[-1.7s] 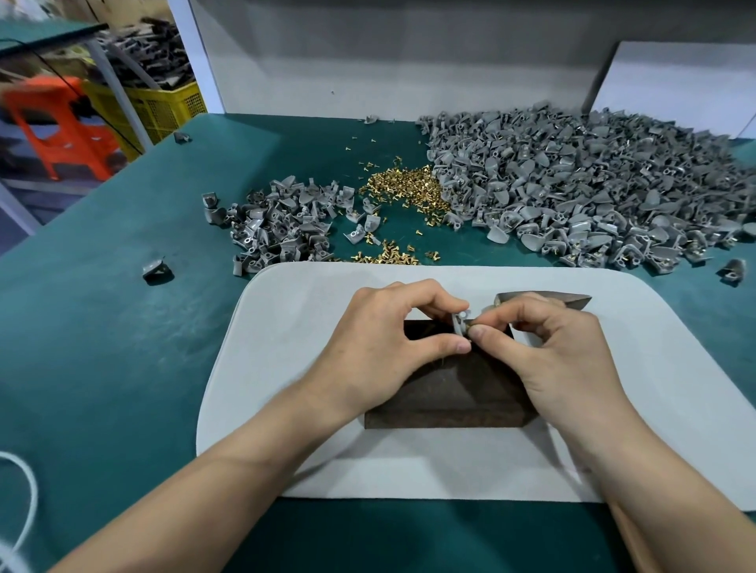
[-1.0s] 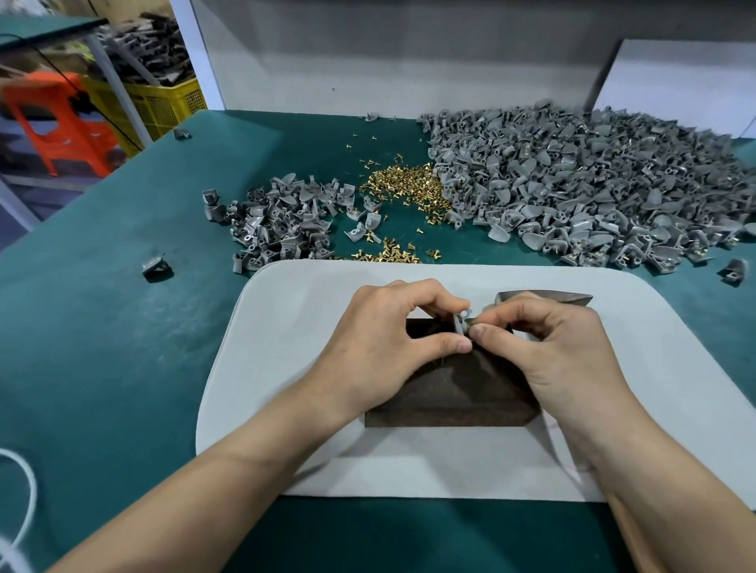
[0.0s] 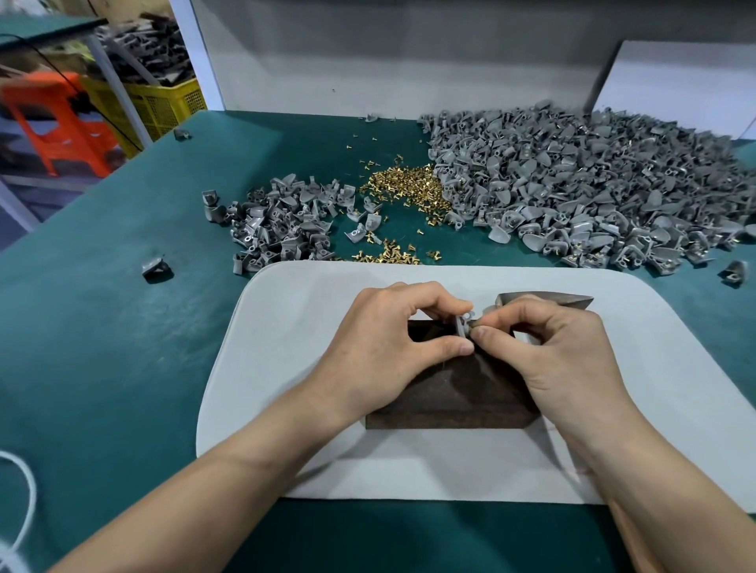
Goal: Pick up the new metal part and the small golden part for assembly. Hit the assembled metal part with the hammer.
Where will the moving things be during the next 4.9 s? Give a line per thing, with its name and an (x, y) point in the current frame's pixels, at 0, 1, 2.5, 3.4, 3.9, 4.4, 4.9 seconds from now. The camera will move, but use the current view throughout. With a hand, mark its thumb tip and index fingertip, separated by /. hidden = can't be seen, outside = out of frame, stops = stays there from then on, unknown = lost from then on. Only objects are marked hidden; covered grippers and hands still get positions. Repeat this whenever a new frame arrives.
wooden-handled hammer: (617, 510) (617, 510) (724, 499) (626, 546) (635, 569) (647, 510) (618, 507)
small grey metal part: (465, 324) (463, 326) (469, 342) (465, 339) (464, 343) (466, 342) (469, 339)
small golden rivet: (474, 325) (472, 324) (468, 337) hidden hidden (464, 340) hidden
left hand: (474, 345)/(469, 311) (478, 344)/(467, 315) (455, 339)/(455, 336) (452, 338)/(450, 333) (450, 339)/(445, 336) (452, 337)/(450, 336) (454, 331)/(453, 342)
right hand: (465, 329)/(469, 319) (487, 323)/(469, 319) (551, 306)/(557, 314) (508, 287)/(530, 343) (502, 286)/(520, 349) (520, 287)/(521, 335) (564, 298)/(555, 321)

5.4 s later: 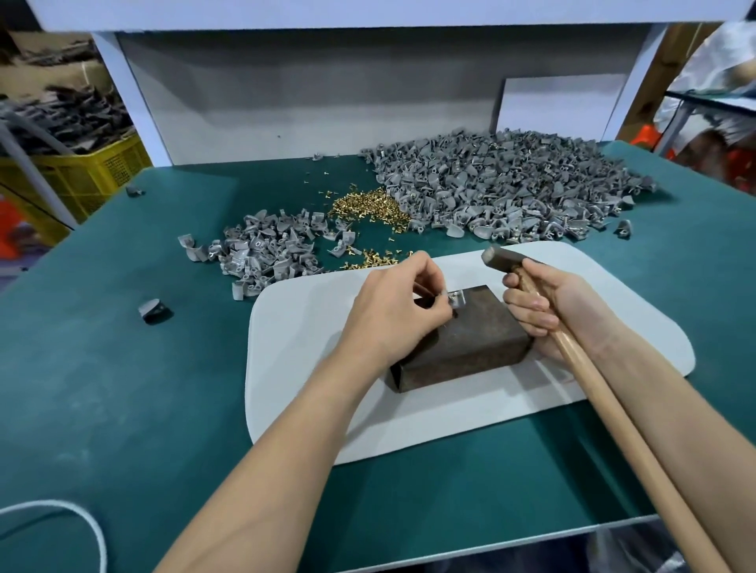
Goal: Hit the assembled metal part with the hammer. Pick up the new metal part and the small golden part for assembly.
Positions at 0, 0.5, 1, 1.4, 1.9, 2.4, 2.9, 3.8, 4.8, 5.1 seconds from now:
wooden-handled hammer: (594, 384) (596, 391) (599, 392) (593, 399) (585, 400) (628, 356) (604, 391) stops
small grey metal part: (456, 300) (461, 299) (463, 297) (459, 293) (455, 290) (447, 291) (431, 274) (449, 284) (446, 262) (446, 257)
left hand: (443, 299)/(442, 296) (451, 292)/(456, 284) (463, 289)/(461, 284) (460, 281)/(459, 292) (452, 280)/(455, 292) (438, 273)/(446, 284) (420, 268)/(430, 269) (447, 278)/(453, 267) (450, 276)/(459, 234) (453, 272)/(453, 238)
right hand: (515, 260)/(511, 281) (495, 277)/(508, 308) (487, 270)/(514, 302) (487, 269)/(511, 297) (476, 263)/(494, 281) (537, 257)/(543, 284) (447, 290)/(441, 281) (450, 274)/(453, 265) (452, 264)/(457, 259) (454, 260)/(459, 258)

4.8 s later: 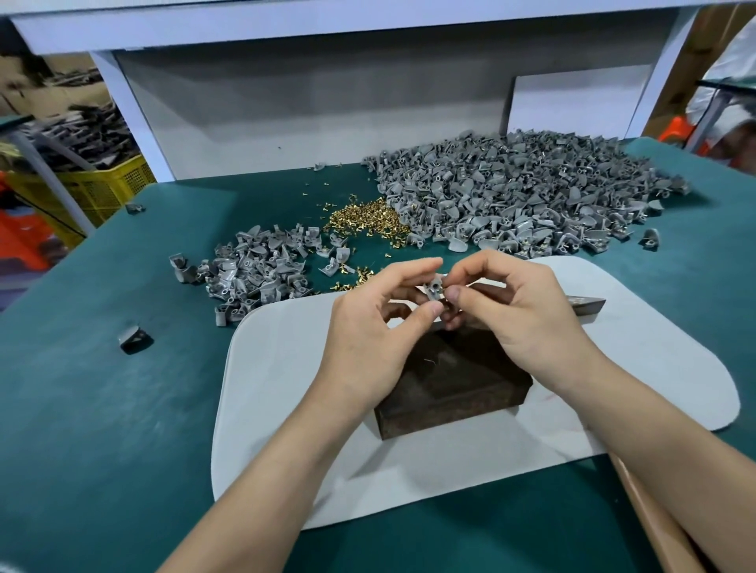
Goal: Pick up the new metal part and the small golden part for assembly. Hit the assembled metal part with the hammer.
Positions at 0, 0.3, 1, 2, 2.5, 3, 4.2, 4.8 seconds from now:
wooden-handled hammer: (622, 470) (622, 470) (622, 470) (622, 470) (622, 470) (622, 470) (698, 437) (648, 483)
small grey metal part: (435, 291) (434, 285) (438, 286) (439, 289) (439, 289) (439, 288) (445, 341) (444, 342)
small golden rivet: hidden hidden (446, 287) (447, 291) (447, 291) (447, 290) (444, 337) (441, 339)
left hand: (440, 306)/(448, 260) (442, 302)/(441, 265) (441, 299)/(444, 269) (443, 304)/(444, 275) (441, 304)/(443, 275) (438, 302)/(442, 275) (434, 337)/(434, 329) (429, 341)/(428, 341)
right hand: (444, 291)/(447, 288) (445, 288)/(448, 288) (446, 284)/(448, 284) (444, 290)/(448, 288) (446, 286)/(446, 289) (450, 285)/(449, 288) (526, 268)/(534, 290) (459, 285)/(506, 327)

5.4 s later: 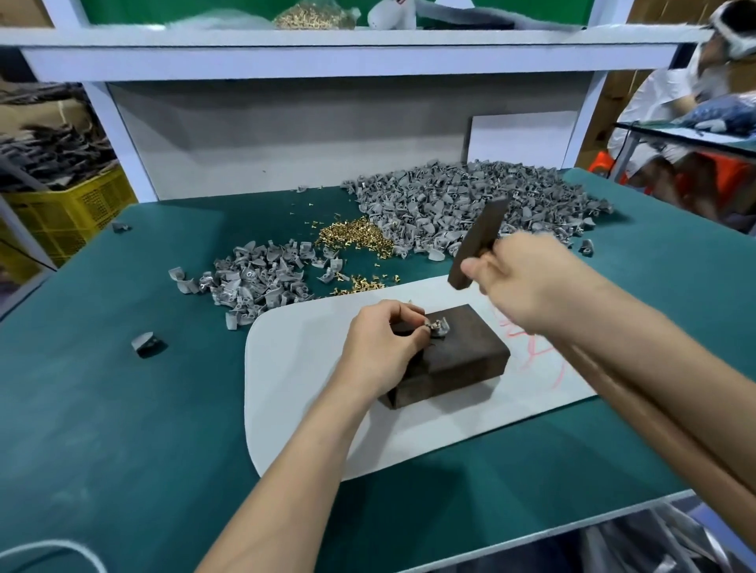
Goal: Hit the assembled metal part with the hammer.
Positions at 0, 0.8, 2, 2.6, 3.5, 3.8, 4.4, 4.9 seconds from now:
wooden-handled hammer: (591, 370) (584, 360) (574, 382) (554, 403) (578, 379) (567, 393) (567, 395) (584, 359)
small grey metal part: (438, 327) (438, 327) (422, 314) (430, 325) (429, 328) (435, 324) (442, 332) (442, 334)
small golden rivet: (435, 325) (434, 325) (420, 313) hidden hidden hidden (440, 330) (439, 331)
left hand: (424, 328)/(426, 327) (424, 328)/(426, 327) (414, 317)/(416, 313) (426, 321)/(422, 324) (419, 316)/(426, 322) (426, 322)/(430, 320) (432, 332)/(433, 327) (431, 332)/(435, 331)
right hand: (459, 260)/(489, 293) (463, 238)/(484, 275) (498, 275)/(502, 298) (443, 292)/(473, 324) (479, 285)/(499, 314) (455, 290)/(474, 319) (445, 290)/(476, 319) (462, 260)/(493, 292)

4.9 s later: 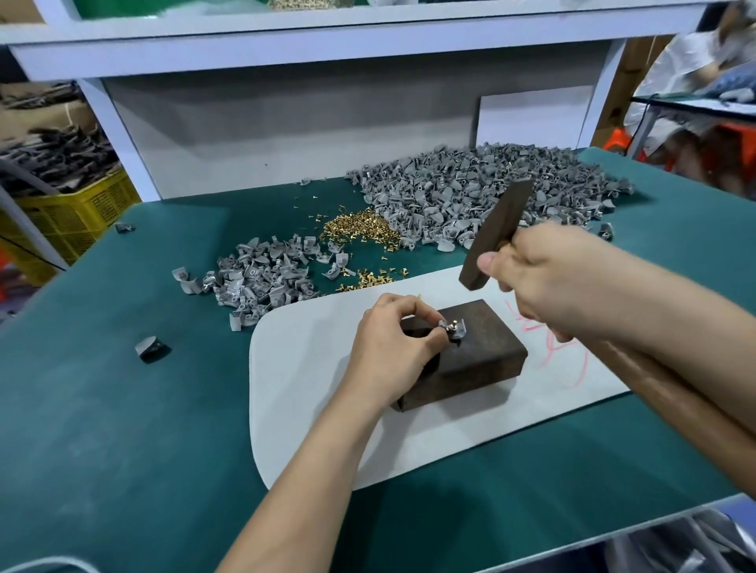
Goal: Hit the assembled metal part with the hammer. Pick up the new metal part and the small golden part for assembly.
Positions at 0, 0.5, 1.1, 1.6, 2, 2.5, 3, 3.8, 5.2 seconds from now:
wooden-handled hammer: (614, 357) (586, 405) (610, 390) (605, 387) (601, 391) (581, 411) (587, 422) (613, 371) (602, 415)
small grey metal part: (455, 330) (454, 335) (453, 328) (452, 323) (453, 324) (437, 322) (445, 323) (442, 320) (382, 295)
small golden rivet: (451, 327) (450, 327) (448, 327) hidden hidden hidden hidden (441, 307) hidden
left hand: (443, 328)/(447, 327) (442, 331)/(443, 326) (439, 327)/(441, 325) (439, 325)/(444, 329) (442, 325)/(446, 329) (431, 318)/(430, 314) (441, 313)/(442, 317) (431, 303)/(437, 316) (364, 287)/(376, 288)
right hand: (475, 251)/(510, 285) (454, 293)/(484, 329) (467, 274)/(498, 309) (479, 273)/(502, 305) (479, 279)/(499, 311) (462, 287)/(484, 325) (464, 282)/(488, 322) (507, 250)/(514, 289) (421, 278)/(417, 283)

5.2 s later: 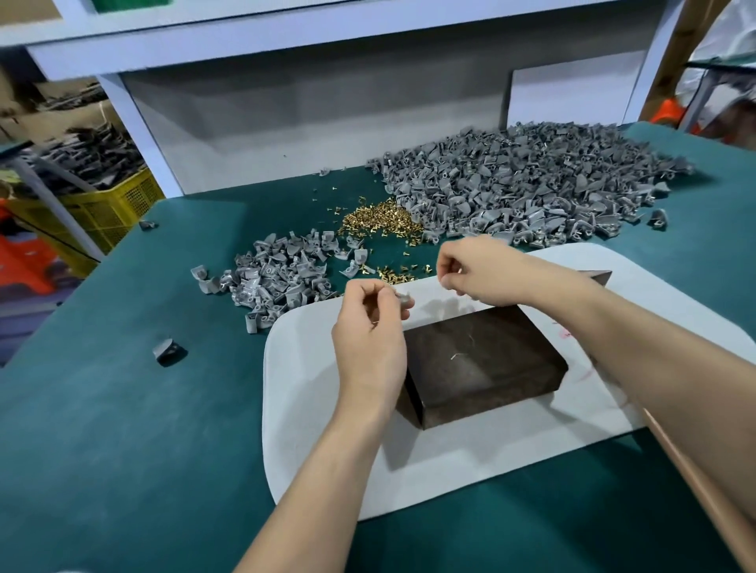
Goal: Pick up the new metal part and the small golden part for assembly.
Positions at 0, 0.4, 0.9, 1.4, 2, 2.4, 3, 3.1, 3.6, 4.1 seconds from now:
small grey metal part: (403, 299) (443, 300) (441, 304) (447, 289) (450, 278) (451, 278) (454, 280) (455, 281) (456, 286) (454, 287)
small golden rivet: hidden hidden hidden (464, 298) (460, 287) (460, 283) hidden hidden hidden hidden
left hand: (383, 289)/(396, 292) (446, 305)/(448, 295) (442, 305)/(446, 295) (455, 305)/(453, 274) (449, 291)/(448, 266) (454, 290)/(449, 270) (456, 295)/(451, 277) (458, 298)/(453, 281) (461, 306)/(459, 287) (457, 305)/(454, 289)
right hand: (446, 276)/(442, 282) (451, 297)/(447, 290) (444, 300)/(452, 296) (454, 283)/(462, 290) (454, 278)/(463, 286) (456, 276)/(465, 282) (456, 279)/(466, 285) (456, 281)/(466, 286) (456, 291)/(467, 293) (455, 289)/(465, 296)

